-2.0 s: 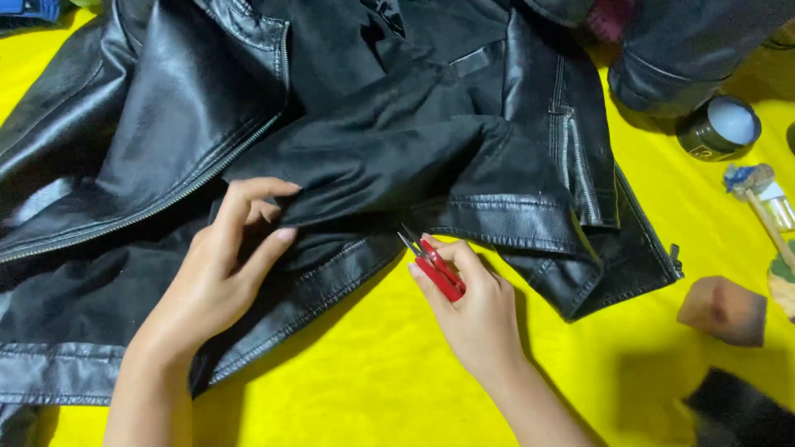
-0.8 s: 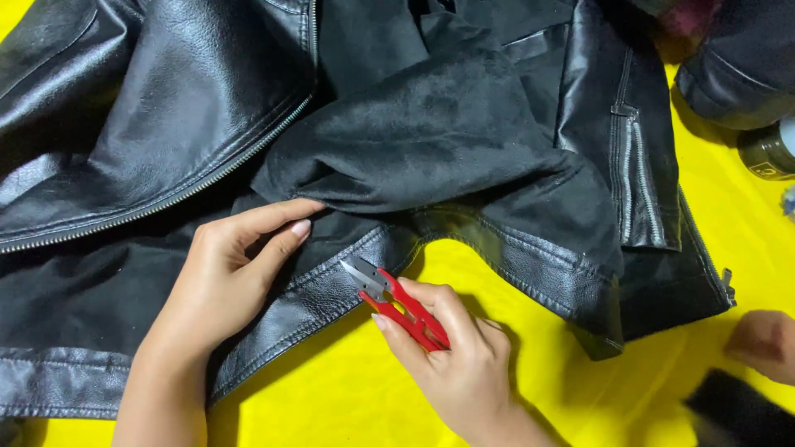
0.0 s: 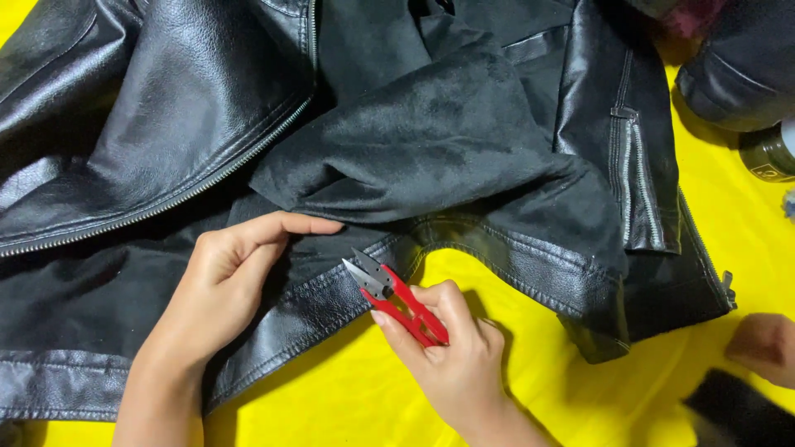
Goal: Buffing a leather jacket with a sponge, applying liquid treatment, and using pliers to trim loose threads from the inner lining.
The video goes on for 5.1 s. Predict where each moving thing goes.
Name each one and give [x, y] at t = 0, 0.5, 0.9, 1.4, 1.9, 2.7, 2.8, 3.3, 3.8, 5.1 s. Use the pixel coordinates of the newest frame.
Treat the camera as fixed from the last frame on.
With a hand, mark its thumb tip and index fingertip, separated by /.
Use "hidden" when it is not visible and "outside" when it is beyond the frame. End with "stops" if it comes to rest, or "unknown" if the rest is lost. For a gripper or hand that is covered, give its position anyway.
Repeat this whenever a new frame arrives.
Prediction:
red thread snips: [397, 299] [402, 299] [401, 297] [408, 292] [416, 289] [413, 291] [413, 288] stops
left hand: [284, 241]/[334, 232] [328, 285]/[332, 218] [326, 282]/[332, 218] [326, 279]/[332, 220] [322, 271]/[332, 224] [321, 272]/[334, 224] [321, 272]/[334, 224] [321, 272]/[335, 224] [321, 272]/[335, 226] [319, 259]/[331, 221]
right hand: [382, 321]/[419, 309] [387, 315]/[418, 305] [390, 313]/[418, 302] [397, 309]/[429, 301] [398, 309]/[428, 300] [398, 308]/[429, 303] [398, 306]/[432, 301] [392, 310]/[418, 293] [396, 309]/[416, 298] [395, 302]/[416, 295]

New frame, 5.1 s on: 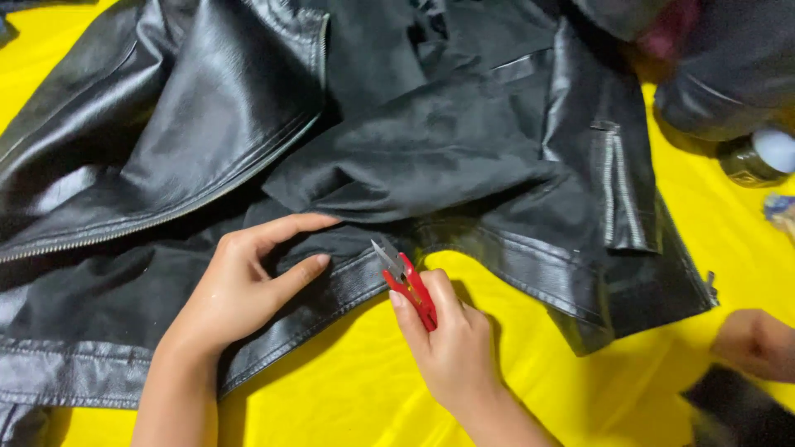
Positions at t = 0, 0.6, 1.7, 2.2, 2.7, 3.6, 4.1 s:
red thread snips: [407, 284] [509, 283] [516, 243] [673, 69] [510, 111] [411, 288] [385, 300]
left hand: [324, 259]/[335, 224] [299, 278]/[322, 218] [256, 240]/[264, 185] [309, 280]/[299, 183] [355, 273]/[354, 191] [329, 237]/[333, 190] [318, 228]/[326, 194]
right hand: [395, 299]/[414, 294] [509, 311]/[487, 280] [494, 253]/[521, 250] [646, 85]/[693, 89] [530, 127]/[530, 115] [394, 305]/[404, 267] [370, 319]/[389, 285]

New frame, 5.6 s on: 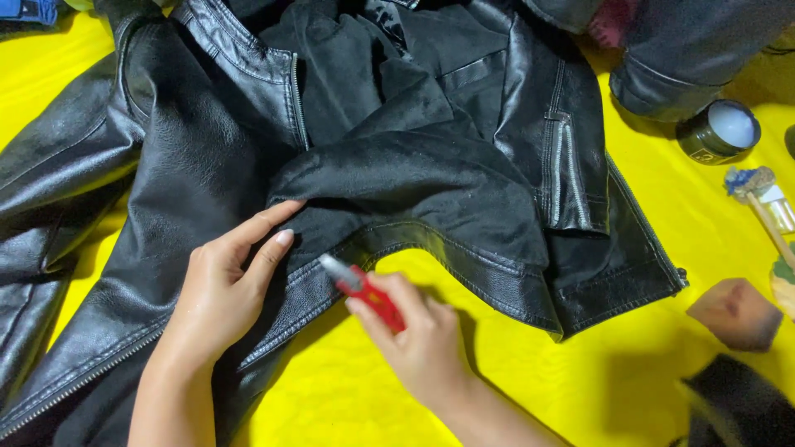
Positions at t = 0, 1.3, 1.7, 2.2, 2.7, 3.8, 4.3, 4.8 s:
black leather jacket: [325, 186] [326, 186] [326, 189] [328, 187] [331, 189] [320, 178] [313, 172] [323, 178]
red thread snips: [363, 291] [364, 290] [374, 286] [373, 284] [421, 257] [448, 166] [413, 202] [424, 185]
left hand: [288, 238]/[298, 206] [291, 239]/[299, 206] [296, 246]/[299, 205] [297, 245]/[299, 206] [317, 247]/[324, 203] [366, 243]/[376, 196] [348, 226]/[363, 186] [327, 236]/[382, 221]
right hand: [350, 311]/[364, 289] [355, 309]/[378, 285] [358, 308]/[381, 286] [359, 301]/[382, 288] [405, 270]/[427, 259] [438, 169]/[456, 166] [403, 206]/[426, 186] [417, 193]/[433, 184]

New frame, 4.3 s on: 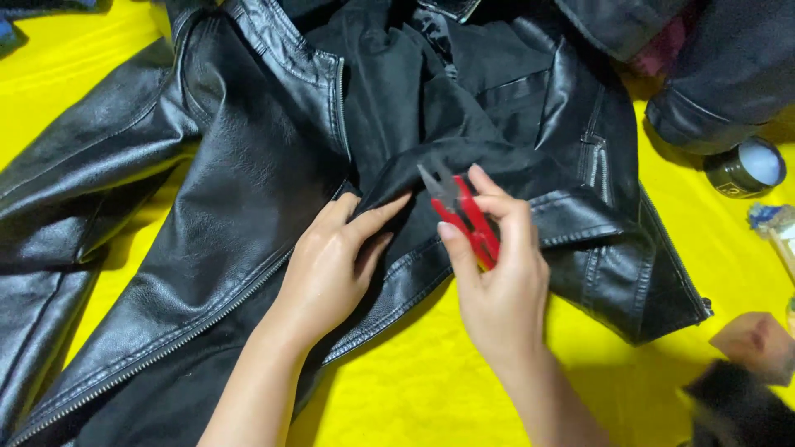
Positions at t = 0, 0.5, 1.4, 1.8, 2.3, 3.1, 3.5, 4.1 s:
red thread snips: [463, 217] [462, 198] [446, 287] [451, 285] [447, 288] [441, 289] [456, 282] [451, 280]
left hand: [386, 235]/[405, 196] [363, 243]/[419, 232] [385, 248]/[409, 226] [377, 240]/[410, 223] [377, 237]/[410, 216] [373, 240]/[410, 213] [375, 238]/[411, 207] [377, 236]/[406, 197]
right hand: [454, 221]/[478, 203] [456, 207]/[471, 198] [434, 296]/[449, 277] [437, 299]/[459, 281] [437, 297]/[450, 286] [435, 296]/[448, 286] [448, 293]/[461, 282] [440, 290]/[455, 282]

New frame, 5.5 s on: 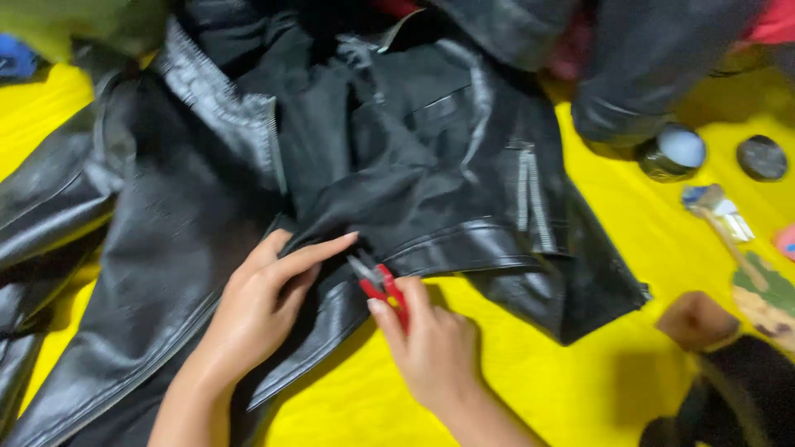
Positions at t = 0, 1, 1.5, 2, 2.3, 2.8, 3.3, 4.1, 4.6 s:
black leather jacket: [311, 211] [353, 183] [303, 211] [302, 211] [302, 210] [299, 209] [299, 207] [310, 234] [307, 226]
red thread snips: [381, 287] [394, 271] [398, 278] [435, 241] [434, 226] [393, 291] [387, 296] [534, 348] [559, 364]
left hand: [314, 269]/[350, 234] [352, 290]/[343, 243] [346, 269]/[365, 242] [366, 291]/[378, 231] [357, 274]/[362, 214] [339, 248]/[357, 212] [336, 243]/[358, 212] [335, 359]/[360, 285] outside
right hand: [376, 307]/[396, 293] [393, 292]/[398, 257] [390, 293]/[400, 259] [430, 259]/[437, 226] [438, 244]/[434, 221] [382, 300]/[396, 302] [379, 309]/[406, 303] [507, 350]/[525, 330] [551, 360]/[530, 313]

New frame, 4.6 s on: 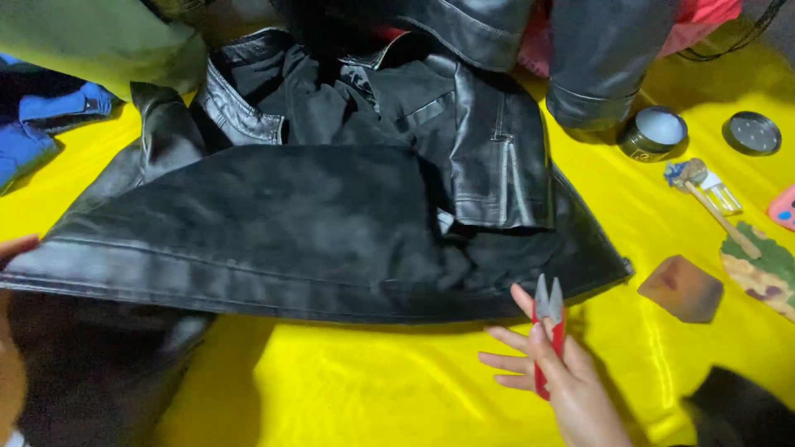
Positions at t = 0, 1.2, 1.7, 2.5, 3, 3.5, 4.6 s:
black leather jacket: [317, 211] [304, 141] [324, 232] [321, 238] [311, 235] [317, 229] [320, 226]
red thread snips: [548, 333] [598, 87] [563, 236] [411, 318] [449, 257] [422, 338] [418, 341]
left hand: outside/[13, 241] [105, 229]/[115, 169] [248, 353]/[280, 314] [363, 321]/[364, 285] [389, 317]/[369, 265] [387, 334]/[381, 288] [400, 354]/[374, 282]
right hand: [537, 326]/[522, 290] [609, 51]/[580, 14] [561, 215]/[532, 195] [424, 319]/[407, 279] [445, 263]/[442, 236] [416, 349]/[413, 317] [416, 344]/[421, 325]

